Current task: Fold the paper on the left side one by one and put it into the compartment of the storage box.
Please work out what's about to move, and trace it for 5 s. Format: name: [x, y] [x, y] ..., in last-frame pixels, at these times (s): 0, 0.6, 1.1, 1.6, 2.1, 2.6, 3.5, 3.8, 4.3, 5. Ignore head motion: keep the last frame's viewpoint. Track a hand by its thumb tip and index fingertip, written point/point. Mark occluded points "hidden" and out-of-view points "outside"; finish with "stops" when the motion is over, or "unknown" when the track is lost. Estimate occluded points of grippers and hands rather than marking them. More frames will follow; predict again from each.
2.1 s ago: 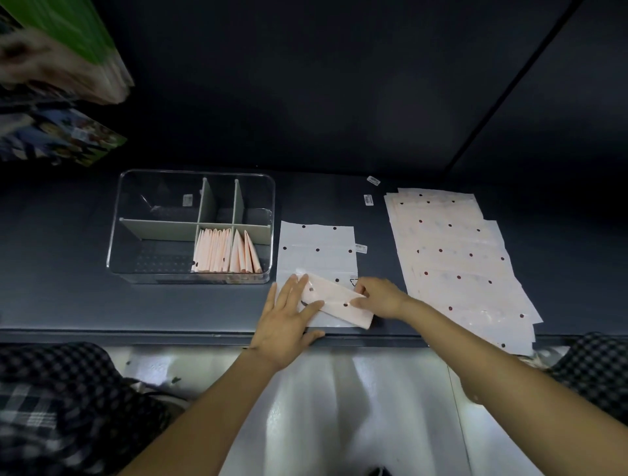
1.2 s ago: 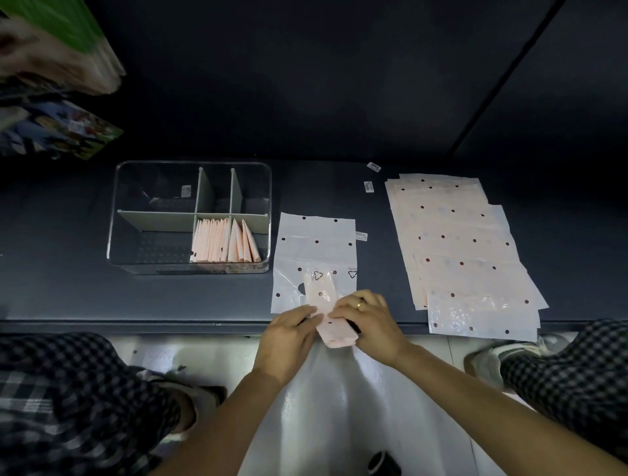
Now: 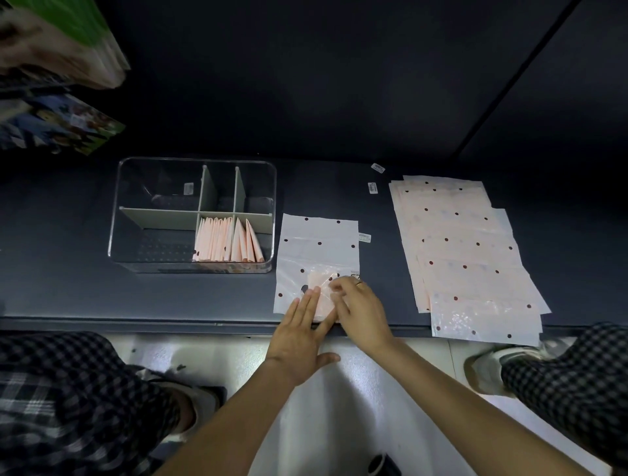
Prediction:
small pink dotted paper bag: [325, 292] [324, 295] [332, 285] [307, 265] [261, 229] [254, 234] [251, 240] hidden hidden hidden
small pink dotted paper bag: [318, 257] [318, 257] [318, 257] [318, 257] [318, 257] [318, 257] [318, 257] [318, 257] [339, 281] [340, 271]
left hand: [344, 350]/[340, 301] [340, 358]/[337, 307] [317, 294]/[309, 285] [288, 249]/[295, 249] [249, 248]/[246, 249] [247, 252]/[252, 247] [247, 254]/[251, 238] [268, 267]/[270, 255] [313, 305]/[318, 301] [337, 318]/[325, 275]
right hand: [336, 291]/[330, 285] [318, 289]/[317, 269] [326, 277]/[333, 266] [317, 261]/[314, 263] [273, 223]/[276, 229] [271, 229]/[271, 237] [316, 285]/[318, 266] [368, 352]/[360, 319] [376, 300]/[378, 307] [386, 257]/[381, 264]

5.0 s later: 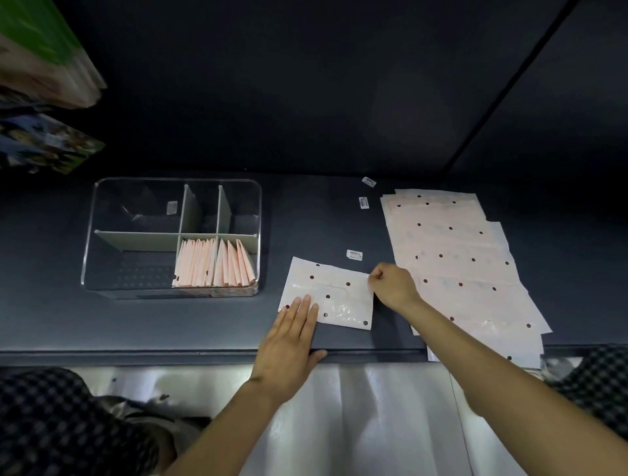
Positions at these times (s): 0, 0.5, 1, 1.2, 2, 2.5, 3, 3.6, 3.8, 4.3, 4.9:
small pink dotted paper bag: [329, 293] [328, 293] [329, 293] [328, 295] [326, 310] [328, 311] [330, 309] [330, 307] [327, 308] [328, 311] [336, 331]
left hand: [327, 344]/[314, 298] [332, 355]/[331, 310] [328, 353]/[326, 308] [300, 344]/[292, 301] [302, 332]/[309, 310] [290, 319]/[288, 315] [339, 350]/[328, 302] [326, 347]/[325, 305] [327, 352]/[332, 309] [318, 351]/[326, 315] [318, 368]/[327, 344]
right hand: [378, 276]/[373, 283] [380, 271]/[379, 270] [337, 363]/[353, 329] [349, 351]/[358, 329] [356, 328]/[356, 329] [363, 313]/[372, 320] [360, 312]/[379, 311] [308, 326]/[316, 291] [336, 329]/[353, 293] [350, 303]/[353, 290] [362, 333]/[361, 347]

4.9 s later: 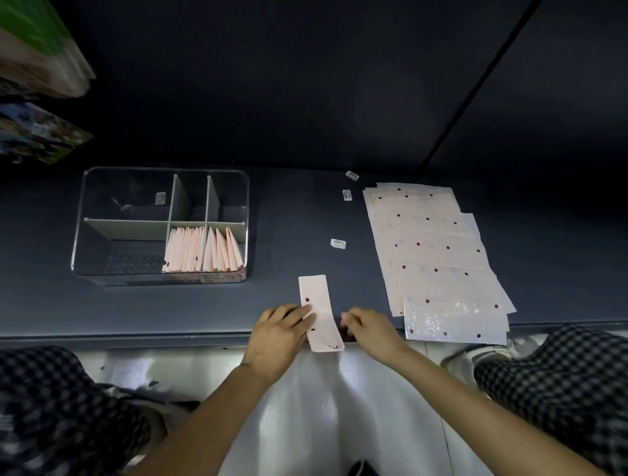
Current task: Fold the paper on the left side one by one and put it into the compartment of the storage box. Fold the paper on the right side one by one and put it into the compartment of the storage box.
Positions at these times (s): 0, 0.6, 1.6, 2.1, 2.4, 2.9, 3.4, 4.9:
small pink dotted paper bag: [320, 313] [315, 297] [308, 302] [315, 298] [303, 295] [268, 253] [237, 236] hidden
left hand: [303, 348]/[312, 326] [305, 311]/[302, 315] [329, 362]/[319, 306] [326, 342]/[321, 308] [302, 305]/[285, 287] [255, 249]/[247, 237] [228, 258]/[226, 251] [330, 292]/[326, 238]
right hand: [345, 315]/[344, 328] [323, 301]/[330, 309] [302, 288]/[294, 288] [312, 289]/[314, 276] [309, 285]/[309, 286] [278, 257]/[282, 263] [243, 243]/[248, 242] [410, 295]/[408, 297]

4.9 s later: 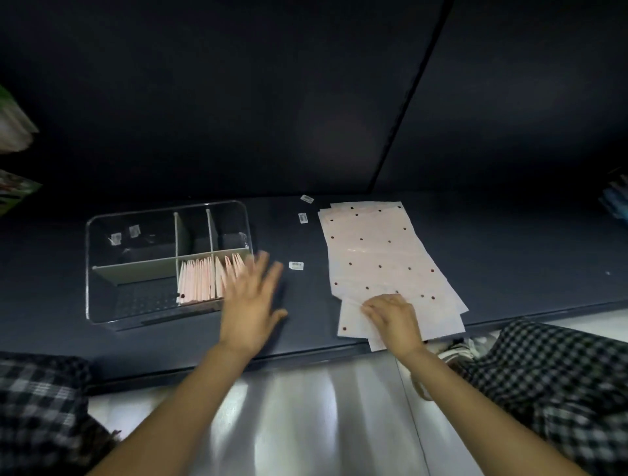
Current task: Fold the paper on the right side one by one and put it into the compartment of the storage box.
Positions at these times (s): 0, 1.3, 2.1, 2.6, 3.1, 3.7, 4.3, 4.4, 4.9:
large pink dotted paper bag: [394, 273] [316, 298] [314, 300] [321, 299] [319, 298] [325, 298] [325, 291] stops
left hand: [287, 314]/[277, 263] [270, 306]/[264, 304] [318, 363]/[299, 322] [317, 366]/[316, 324] [318, 357]/[316, 323] [283, 322]/[284, 316] [311, 309]/[301, 288] [334, 318]/[319, 286] [335, 331]/[328, 295]
right hand: [365, 308]/[364, 310] [346, 265]/[366, 271] [336, 263]/[346, 258] [357, 274]/[360, 263] [356, 339]/[355, 325] [355, 313]/[358, 311] [362, 283]/[375, 294] [361, 283]/[374, 291] [355, 283]/[370, 274]

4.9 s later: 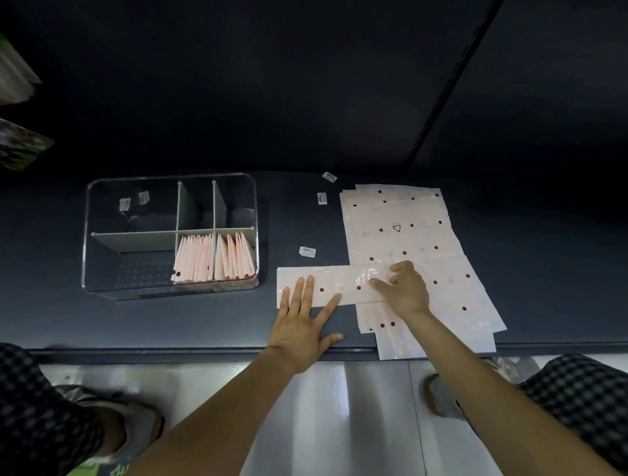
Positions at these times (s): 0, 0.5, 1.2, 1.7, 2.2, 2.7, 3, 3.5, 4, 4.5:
large pink dotted paper bag: [335, 286] [330, 298] [326, 307] [325, 295] [325, 296] [325, 297] [327, 303] [234, 255] [106, 202] [110, 186]
left hand: [341, 330]/[337, 290] [325, 355]/[322, 324] [306, 327]/[314, 316] [302, 306]/[295, 304] [337, 359]/[336, 308] [337, 362]/[339, 311] [323, 333]/[321, 299] [201, 251]/[208, 258] [64, 196]/[63, 167] [94, 224]/[97, 215]
right hand: [370, 278]/[390, 270] [337, 328]/[339, 329] [345, 328]/[332, 325] [337, 300]/[354, 314] [345, 284]/[346, 292] [317, 276]/[311, 259] [321, 286]/[329, 279] [252, 253]/[270, 218] [100, 211]/[115, 204] [109, 195]/[121, 189]

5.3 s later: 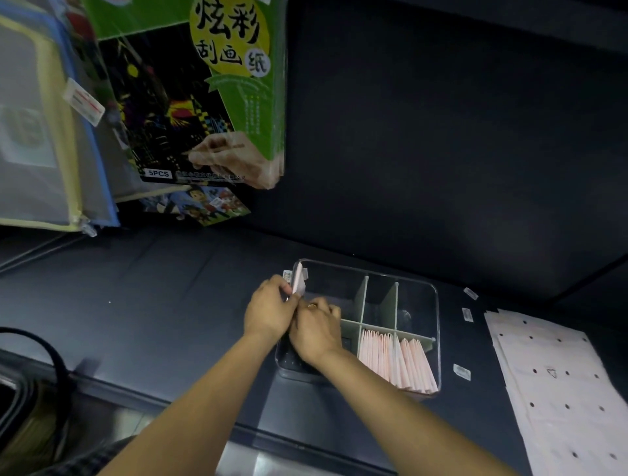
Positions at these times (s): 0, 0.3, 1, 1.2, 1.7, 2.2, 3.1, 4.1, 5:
large pink dotted paper bag: [298, 280] [299, 283] [306, 290] stops
large pink dotted paper bag: [573, 407] [573, 407] [573, 407] [572, 425] [536, 448] [494, 438] [474, 429] [493, 440] [475, 431]
left hand: [296, 292]/[289, 292] [295, 296]/[281, 292] [442, 430]/[440, 398] [437, 450]/[438, 408] outside/[516, 473] [470, 457]/[472, 446] outside/[494, 475] [468, 446]/[468, 447] outside/[503, 441]
right hand: [295, 312]/[297, 309] [301, 320]/[304, 301] outside/[576, 475] outside outside outside/[581, 452] [528, 452]/[529, 426] outside [516, 449]/[508, 416]

